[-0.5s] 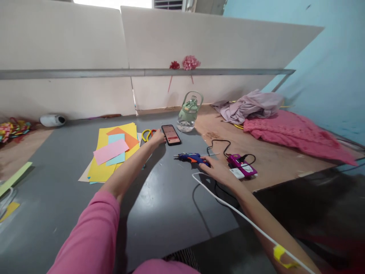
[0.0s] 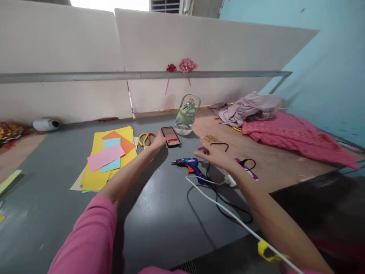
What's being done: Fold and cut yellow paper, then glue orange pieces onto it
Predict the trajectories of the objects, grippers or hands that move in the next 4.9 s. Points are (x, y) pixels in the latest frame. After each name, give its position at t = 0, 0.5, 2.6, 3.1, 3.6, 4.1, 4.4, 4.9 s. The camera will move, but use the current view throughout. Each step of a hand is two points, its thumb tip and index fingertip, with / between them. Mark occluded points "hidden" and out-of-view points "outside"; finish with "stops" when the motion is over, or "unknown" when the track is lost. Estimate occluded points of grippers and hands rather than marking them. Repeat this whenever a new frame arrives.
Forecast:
black smartphone: (171, 137) hidden (165, 130) stops
blue glue gun: (191, 164) (191, 164) (191, 164) (191, 164) (191, 164) (177, 157) (189, 150) (187, 152)
right hand: (193, 153)/(196, 152) (186, 146)/(188, 145) (163, 232)/(164, 232) (135, 156)/(139, 149) (115, 184)/(118, 174) (180, 164)/(184, 162) (185, 155)/(186, 150) (148, 181)/(154, 160)

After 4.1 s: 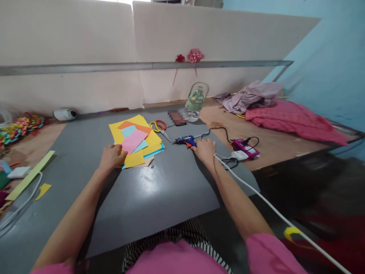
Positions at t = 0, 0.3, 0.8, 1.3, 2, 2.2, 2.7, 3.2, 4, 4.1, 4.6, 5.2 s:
blue glue gun: (188, 141) (201, 134) stops
pink paper piece: (133, 141) (133, 141) (133, 141) (133, 141) (133, 141) (133, 141) (133, 141) (133, 141) (133, 141) (136, 139) (131, 138) (96, 146)
light blue paper piece: (129, 132) (129, 132) (129, 132) (129, 132) (129, 132) (129, 132) (129, 132) (129, 132) (129, 132) (129, 132) (130, 127) (95, 135)
small yellow paper piece: (134, 159) (134, 159) (134, 159) (134, 159) (134, 159) (134, 159) (134, 159) (134, 159) (134, 159) (134, 159) (134, 159) (97, 156)
left hand: (124, 151)/(122, 148) (125, 151)/(121, 147) (128, 150)/(128, 146) (166, 156)/(166, 155) (169, 160)/(167, 160) (167, 159)/(167, 160) (165, 160)/(165, 162) (64, 233)/(70, 229) (147, 148)/(153, 149) (133, 141)/(138, 139) (129, 142)/(125, 140) (127, 153)/(127, 141)
right hand: (192, 146)/(195, 145) (197, 138)/(198, 134) (176, 149)/(181, 132) (165, 157)/(166, 142) (172, 163)/(174, 142) (171, 163)/(173, 144) (180, 158)/(176, 140) (182, 150)/(175, 140) (155, 133)/(151, 133) (154, 134)/(153, 131) (148, 141)/(150, 138) (147, 148)/(147, 144)

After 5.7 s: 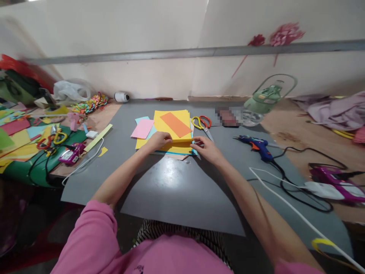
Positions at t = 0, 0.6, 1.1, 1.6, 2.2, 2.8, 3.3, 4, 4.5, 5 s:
red and yellow scissors: (202, 124) (204, 126) (216, 138) (223, 142) stops
orange paper piece: (175, 124) (175, 124) (175, 124) (192, 136) (159, 129) stops
large yellow paper sheet: (178, 138) (183, 137) (180, 135) (202, 150) (182, 166) (191, 162) (194, 166) (191, 170) stops
left hand: (170, 141)/(171, 143) (178, 144)/(166, 146) (176, 143)/(168, 147) (184, 172)/(189, 161) (197, 205)/(201, 193) (182, 178)/(181, 180) (177, 175)/(167, 177) (169, 170)/(163, 172) (169, 170)/(163, 172) (170, 167)/(163, 168)
right hand: (191, 145)/(191, 140) (206, 138)/(210, 135) (232, 153)/(232, 156) (213, 151)/(203, 147) (214, 185)/(205, 184) (216, 172)/(211, 170) (219, 176)/(223, 183) (219, 180)/(227, 188) stops

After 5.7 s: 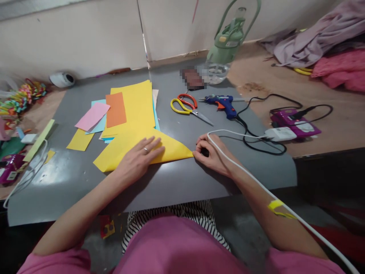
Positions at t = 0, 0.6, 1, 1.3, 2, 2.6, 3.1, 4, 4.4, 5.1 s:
large yellow paper sheet: (140, 142) (138, 149) (137, 152) (138, 149) (139, 154) stops
left hand: (148, 154)/(162, 147) (175, 181)/(180, 159) (175, 179)/(179, 159) (180, 165)/(187, 154) (178, 171)/(187, 163) (187, 180)/(192, 164) (188, 182)/(190, 167) (188, 186)/(194, 169) (190, 187)/(195, 169) (195, 189)/(197, 166)
right hand: (195, 150)/(199, 154) (204, 153)/(199, 151) (196, 159)/(197, 158) (196, 159)/(196, 159) (200, 163)/(196, 161) (197, 151)/(183, 152) (192, 151)/(180, 154) (190, 152)/(179, 157) (192, 152)/(179, 157) (201, 165)/(189, 159)

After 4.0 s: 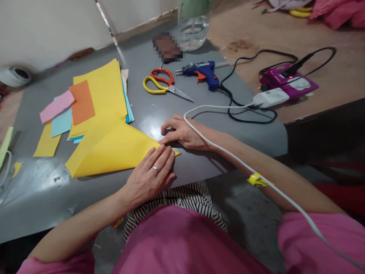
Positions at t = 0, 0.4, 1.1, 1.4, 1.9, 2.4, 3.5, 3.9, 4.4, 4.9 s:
large yellow paper sheet: (114, 149) (114, 149) (111, 151) (109, 148) (124, 146) stops
left hand: (172, 173)/(175, 154) (174, 174)/(177, 154) (179, 175)/(178, 150) (158, 161)/(152, 136) (114, 139)/(109, 147) (116, 139)/(112, 139) (116, 136)/(113, 123) (115, 137)/(116, 130) (114, 140)/(124, 134) (114, 140)/(125, 132)
right hand: (171, 136)/(160, 143) (173, 135)/(160, 143) (181, 149)/(167, 144) (178, 159)/(171, 151) (176, 159)/(172, 152) (176, 159)/(173, 152) (177, 157)/(172, 152) stops

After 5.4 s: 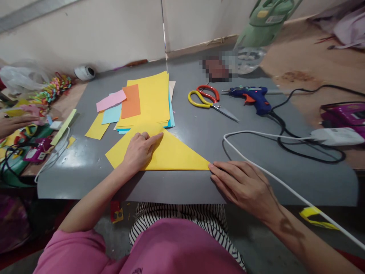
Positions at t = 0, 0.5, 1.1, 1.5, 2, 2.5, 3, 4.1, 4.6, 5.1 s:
large yellow paper sheet: (162, 151) (166, 148) (169, 150) (168, 149) (166, 147) (153, 148) (149, 149) (154, 154) (156, 159) (159, 158)
left hand: (153, 141)/(161, 134) (181, 159)/(160, 134) (184, 160)/(161, 136) (185, 161)/(160, 135) (183, 164)/(161, 131) (148, 164)/(133, 134) (118, 165)/(103, 142) (141, 188)/(138, 167) (151, 186)/(160, 180) (161, 193)/(163, 183)
right hand: (214, 173)/(209, 167) (210, 174)/(208, 167) (186, 185)/(190, 167) (192, 182)/(196, 165) (190, 175)/(192, 164) (191, 174)/(192, 163) (192, 175)/(185, 158) (192, 186)/(192, 176) (195, 205)/(186, 204) (204, 205)/(186, 203)

